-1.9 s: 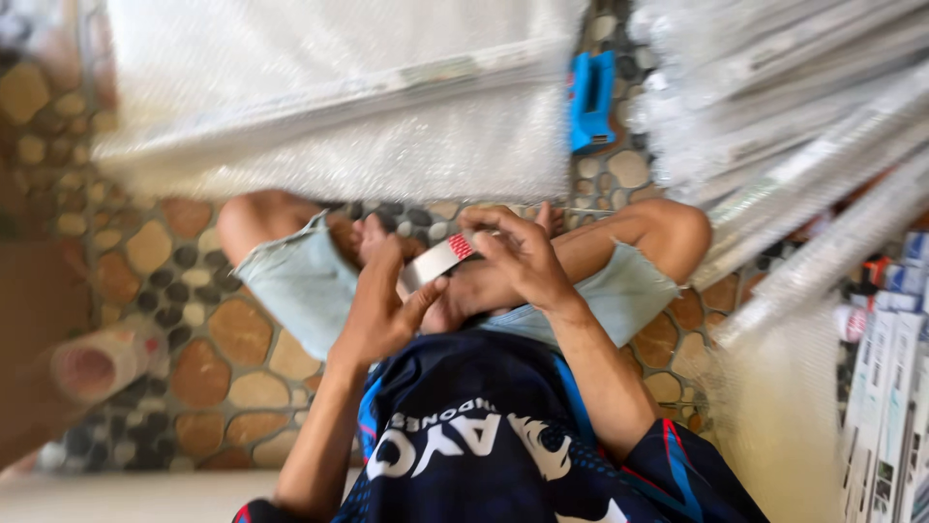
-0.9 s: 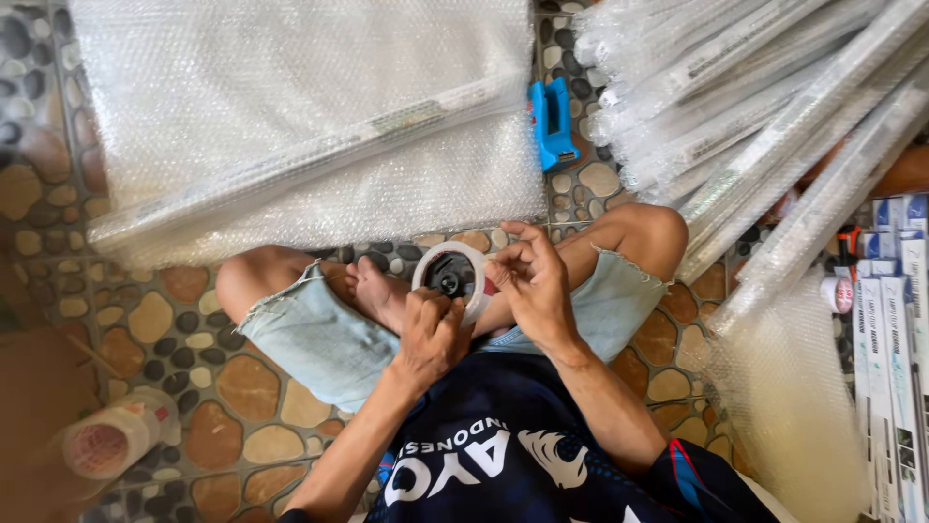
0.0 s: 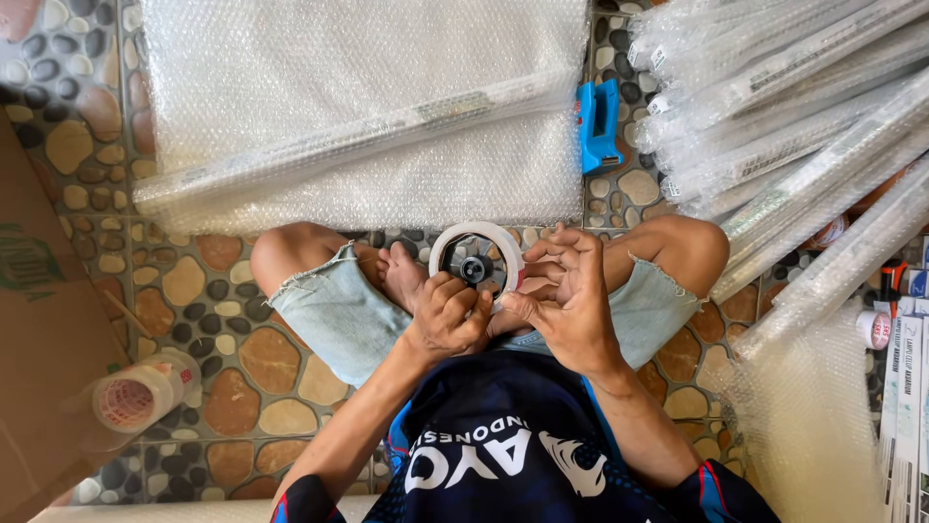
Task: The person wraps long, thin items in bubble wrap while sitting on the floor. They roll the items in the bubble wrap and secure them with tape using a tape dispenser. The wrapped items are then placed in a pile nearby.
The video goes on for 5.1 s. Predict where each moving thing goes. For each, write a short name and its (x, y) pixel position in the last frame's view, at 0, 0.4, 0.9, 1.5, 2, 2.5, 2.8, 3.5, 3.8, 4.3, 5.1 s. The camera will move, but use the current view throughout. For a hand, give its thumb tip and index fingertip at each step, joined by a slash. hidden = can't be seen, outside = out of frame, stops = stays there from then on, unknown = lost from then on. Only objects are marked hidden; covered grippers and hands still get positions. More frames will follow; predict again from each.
white tape roll with black hub: (476, 264) (470, 272) (474, 269) (498, 272) (543, 232) (594, 141) (615, 103) (611, 99) stops
long bubble-wrapped package: (356, 141) (356, 141) (356, 141) (356, 141) (356, 141) (356, 141) (356, 141) (356, 141) (356, 141) (316, 129) (398, 129)
left hand: (487, 296)/(489, 303) (482, 296)/(483, 306) (486, 294)/(487, 304) (508, 297)/(505, 308) (534, 254)/(547, 242) (607, 106)/(619, 103) (596, 99)/(612, 101) (606, 120)/(628, 97) (454, 145)/(458, 106) (334, 154)/(315, 114) (407, 75)/(388, 63)
right hand: (503, 295)/(552, 239) (503, 292)/(527, 254) (518, 288)/(559, 244) (548, 276)/(562, 264) (567, 256)/(582, 222) (635, 127)/(635, 131) (616, 120)/(616, 128) (611, 183)/(614, 190) (605, 181)/(611, 193) (607, 173)/(615, 183) (611, 178)/(617, 186)

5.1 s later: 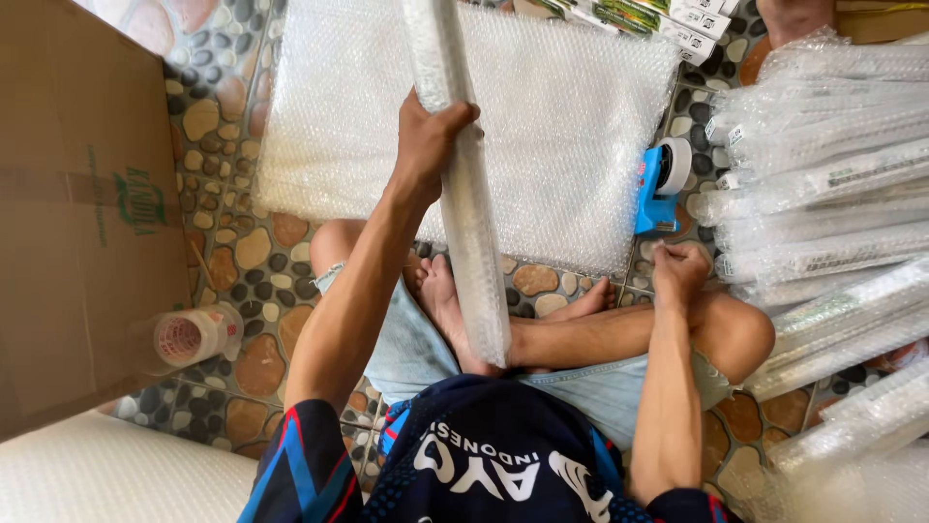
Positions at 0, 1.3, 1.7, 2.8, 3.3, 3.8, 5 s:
long bubble-wrapped package: (457, 153) (917, 215) outside hidden hidden hidden hidden
long thin white and green box: hidden hidden hidden (477, 101) (457, 170) (442, 167) (443, 174)
bubble wrap sheet: (472, 134) (472, 134) (472, 134) (472, 134) (472, 134) (449, 122) (471, 112)
left hand: (475, 109)/(462, 96) (540, 239)/(526, 211) (474, 237)/(457, 193) (466, 249)/(467, 212) (467, 231)/(470, 215) (465, 217)/(466, 216) (306, 160)/(309, 141)
right hand: (660, 241)/(666, 251) (790, 251)/(838, 283) (856, 211)/outside (558, 141)/(572, 122) (513, 200)/(522, 174) (501, 231)/(514, 212) (547, 205)/(562, 184)

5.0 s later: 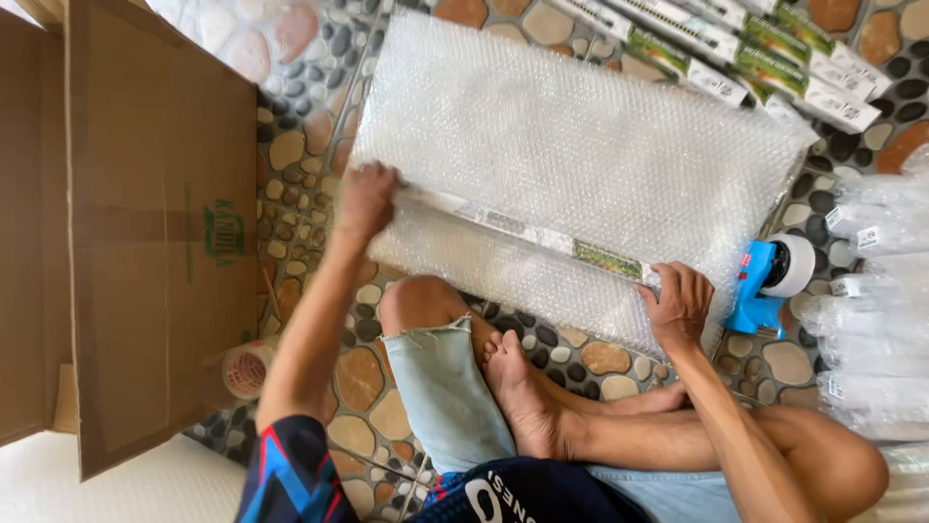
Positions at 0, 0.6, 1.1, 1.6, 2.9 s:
long thin white and green box: (523, 232) (528, 234) (514, 227) (532, 182) (543, 290)
bubble wrap sheet: (566, 182) (552, 150) (562, 149) (581, 120) (587, 307)
left hand: (385, 200)/(390, 182) (416, 176)/(394, 162) (591, 255)/(559, 229) (598, 217)/(576, 194) (528, 356)/(506, 317)
right hand: (634, 285)/(654, 267) (639, 291)/(660, 268) (639, 289)/(664, 260) (607, 215)/(646, 183) (775, 332)/(792, 325)

